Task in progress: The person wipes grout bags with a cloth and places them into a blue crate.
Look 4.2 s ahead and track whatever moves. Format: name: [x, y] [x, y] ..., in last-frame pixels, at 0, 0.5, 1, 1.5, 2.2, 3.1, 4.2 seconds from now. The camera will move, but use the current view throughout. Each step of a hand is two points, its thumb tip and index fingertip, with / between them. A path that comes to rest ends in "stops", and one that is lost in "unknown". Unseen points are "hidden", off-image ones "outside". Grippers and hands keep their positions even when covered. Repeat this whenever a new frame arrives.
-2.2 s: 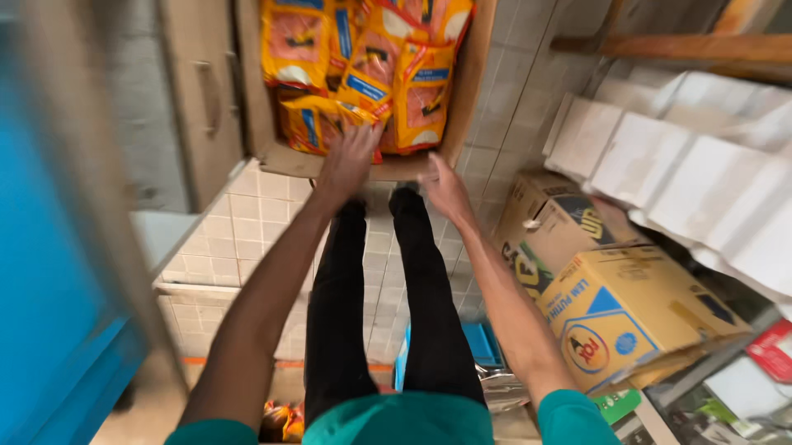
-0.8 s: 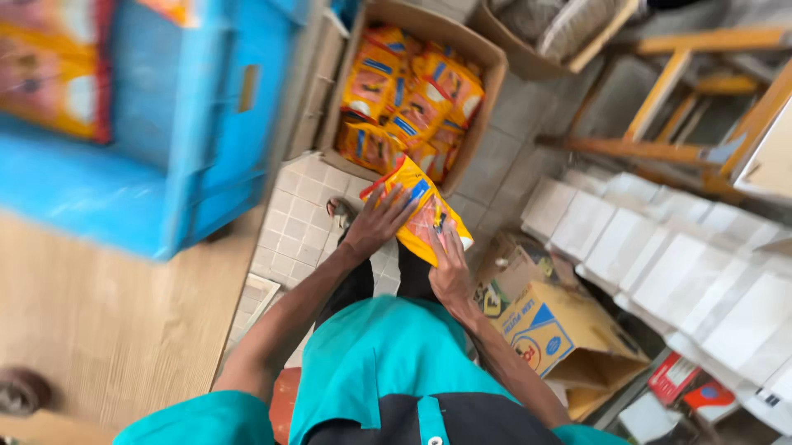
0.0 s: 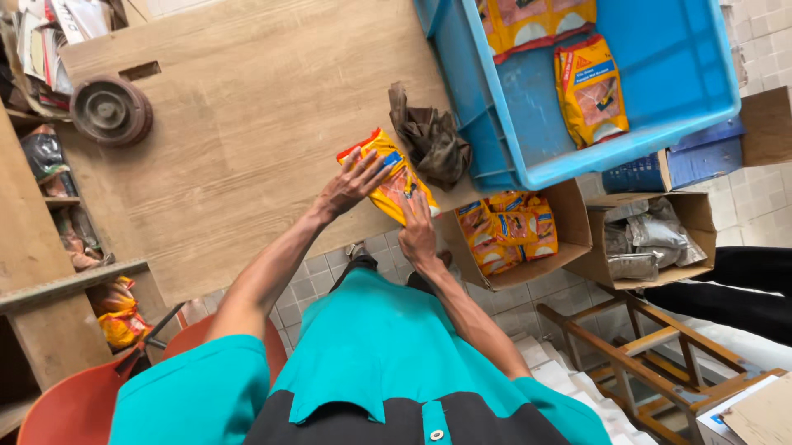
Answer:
yellow grout bag: [390, 178] [377, 163] [375, 161] [376, 162] [376, 161] [373, 164] [367, 140]
left hand: [383, 182]/[401, 170] [340, 165]/[354, 136] [376, 189]/[354, 146] [376, 187]/[354, 146] [376, 187]/[354, 146] [377, 186]/[355, 146] [391, 141]/[374, 96]
right hand: [411, 228]/[399, 193] [357, 219]/[368, 184] [364, 221]/[370, 185] [364, 222]/[370, 185] [364, 222]/[371, 185] [367, 231]/[370, 189] [365, 198]/[382, 158]

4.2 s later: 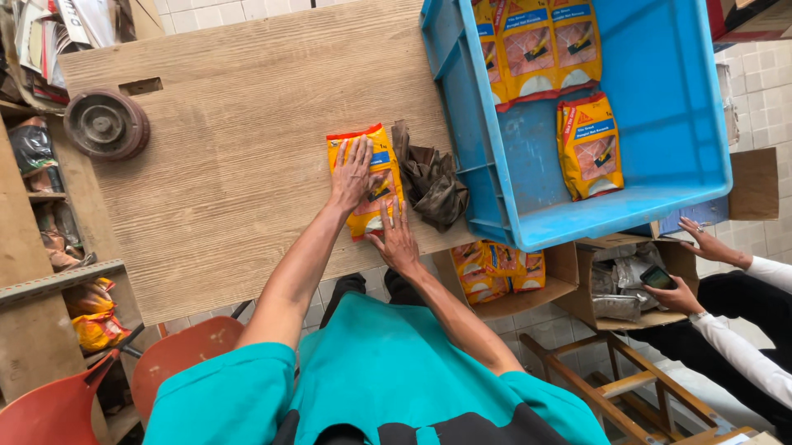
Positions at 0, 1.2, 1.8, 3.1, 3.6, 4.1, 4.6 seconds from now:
brown wiping cloth: [432, 182] [432, 182] [432, 182] [393, 140] [345, 141] [356, 156] [359, 164]
left hand: [390, 181]/[378, 137] [376, 185]/[368, 154] [374, 209]/[361, 181] [386, 216]/[373, 187] [384, 218]/[377, 200] stops
right hand: [360, 238]/[380, 200] [363, 174]/[369, 144] [365, 215]/[375, 186] [367, 150]/[378, 128] [321, 167]/[323, 146] [343, 178]/[338, 158] [340, 182]/[337, 163]

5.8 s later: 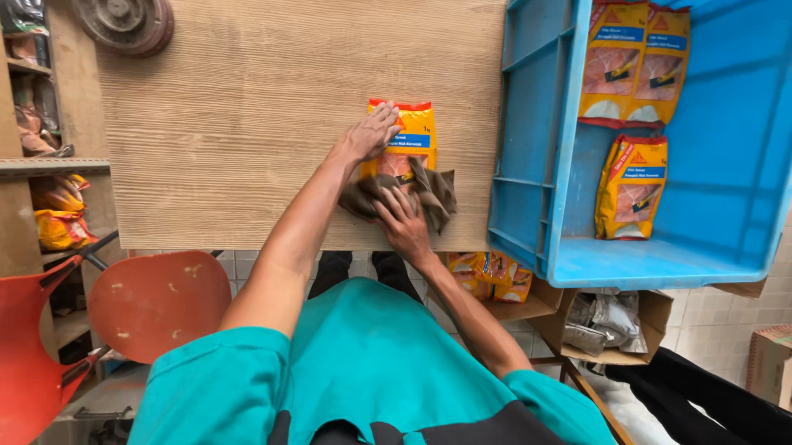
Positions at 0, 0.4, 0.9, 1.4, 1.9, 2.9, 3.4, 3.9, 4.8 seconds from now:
yellow grout bag: [400, 151] [399, 163] [400, 162] [397, 156] [397, 157] [416, 154] [390, 160] [388, 150] [385, 168]
brown wiping cloth: [406, 194] [434, 169] [422, 201] [428, 181] [425, 181] [468, 176] [468, 176] [410, 187] [411, 160]
left hand: [411, 132]/[411, 108] [383, 151]/[402, 123] [385, 156]/[402, 126] [394, 192]/[386, 159] [388, 212]/[380, 180] [413, 185]/[412, 152] [385, 178]/[365, 135] [394, 202]/[370, 159] [393, 202]/[371, 157]
right hand: [375, 216]/[373, 198] [397, 174]/[403, 154] [389, 217]/[389, 198] [400, 197]/[407, 175] [397, 194]/[397, 175] [403, 191]/[418, 184] [387, 199]/[385, 172] [389, 194]/[389, 173] [393, 163]/[399, 142]

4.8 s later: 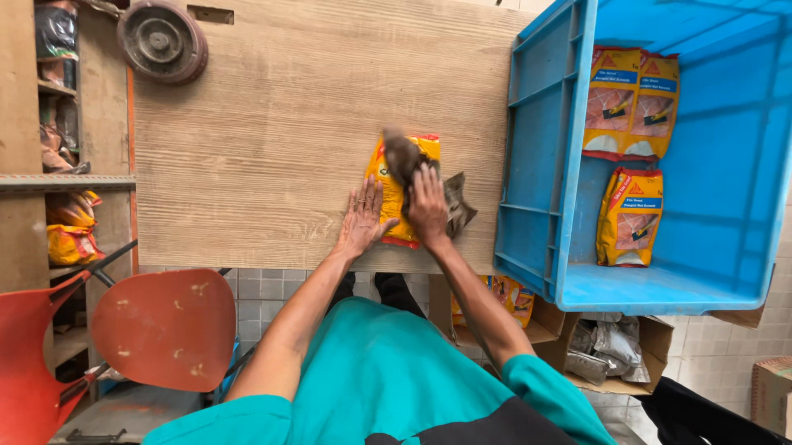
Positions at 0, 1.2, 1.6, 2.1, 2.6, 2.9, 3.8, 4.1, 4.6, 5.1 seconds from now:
brown wiping cloth: [424, 183] [417, 197] [425, 209] [438, 229] [441, 224] [445, 180] [435, 192] [409, 138] [418, 151] [478, 166]
left hand: [405, 223]/[385, 179] [396, 216]/[384, 181] [403, 155]/[421, 132] [411, 174]/[423, 144] [405, 183]/[416, 153] [407, 199]/[413, 166] [412, 224]/[406, 190] [414, 229]/[405, 195] [413, 228]/[405, 193] [384, 177]/[369, 150]
right hand: [406, 186]/[413, 166] [396, 206]/[394, 189] [392, 213]/[378, 196] [412, 227]/[406, 211] [416, 225]/[418, 208] [424, 173]/[433, 154] [413, 191]/[412, 174] [365, 150]/[361, 137] [377, 157]/[376, 141] [449, 161]/[461, 142]

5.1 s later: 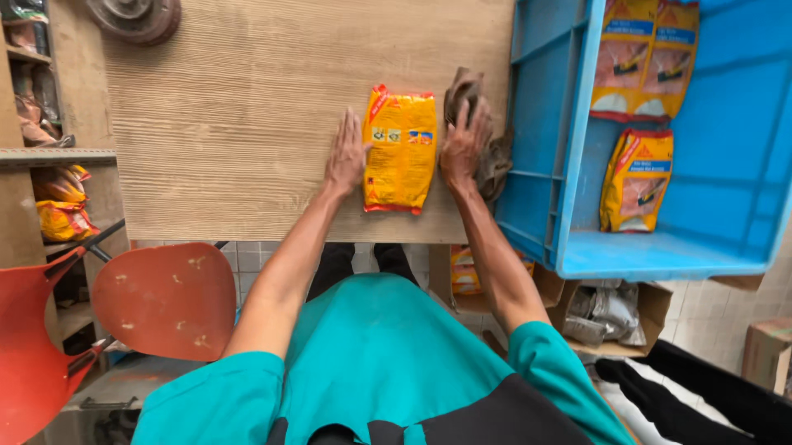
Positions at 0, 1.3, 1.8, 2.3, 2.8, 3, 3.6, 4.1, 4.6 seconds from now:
yellow grout bag: [400, 150] [418, 135] [397, 154] [396, 155] [398, 155] [398, 153] [398, 149] stops
left hand: [379, 149]/[362, 119] [405, 152]/[401, 146] [375, 145]/[361, 117] [378, 119]/[377, 111] [391, 145]/[382, 147] [381, 133]/[383, 135] [376, 146]/[372, 148] [389, 160]/[378, 153] [391, 144]/[377, 149]
right hand: [447, 131]/[460, 110] [393, 185]/[407, 153] [413, 158]/[434, 131] [416, 124]/[424, 115] [412, 145]/[421, 143] [416, 142]/[418, 145] [413, 158]/[424, 159] [408, 172]/[422, 165] [410, 161]/[428, 160]

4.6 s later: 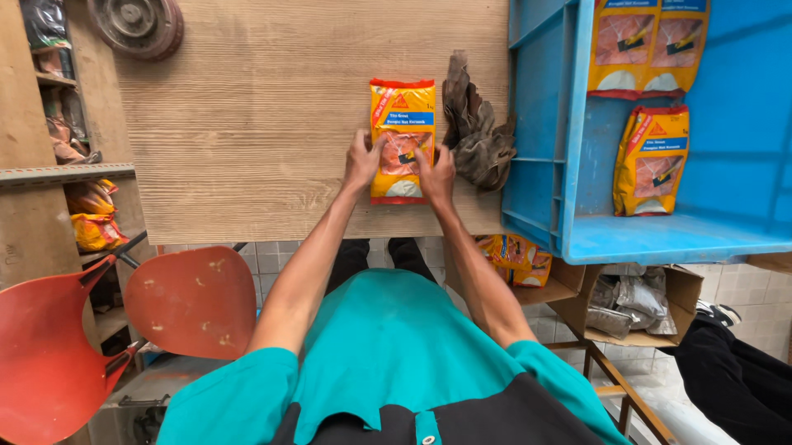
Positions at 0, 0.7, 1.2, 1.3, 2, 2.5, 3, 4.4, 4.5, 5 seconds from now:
brown wiping cloth: [476, 132] [476, 132] [476, 132] [476, 132] [476, 132] [476, 132] [476, 132] [430, 87] [426, 86] [414, 96]
left hand: [391, 140]/[379, 146] [379, 94]/[376, 111] [380, 106]/[373, 111] [378, 103]/[372, 108] [389, 127]/[373, 109] [408, 129]/[404, 98] [403, 156]/[399, 126] [415, 168]/[410, 138] [415, 169]/[409, 139] [412, 171]/[409, 145]
right hand: [411, 156]/[431, 153] [425, 99]/[430, 119] [413, 113]/[434, 113] [418, 115]/[431, 114] [416, 136]/[433, 117] [403, 133]/[408, 108] [400, 158]/[413, 133] [389, 88]/[391, 70] [387, 92]/[388, 76] [380, 112]/[373, 97]

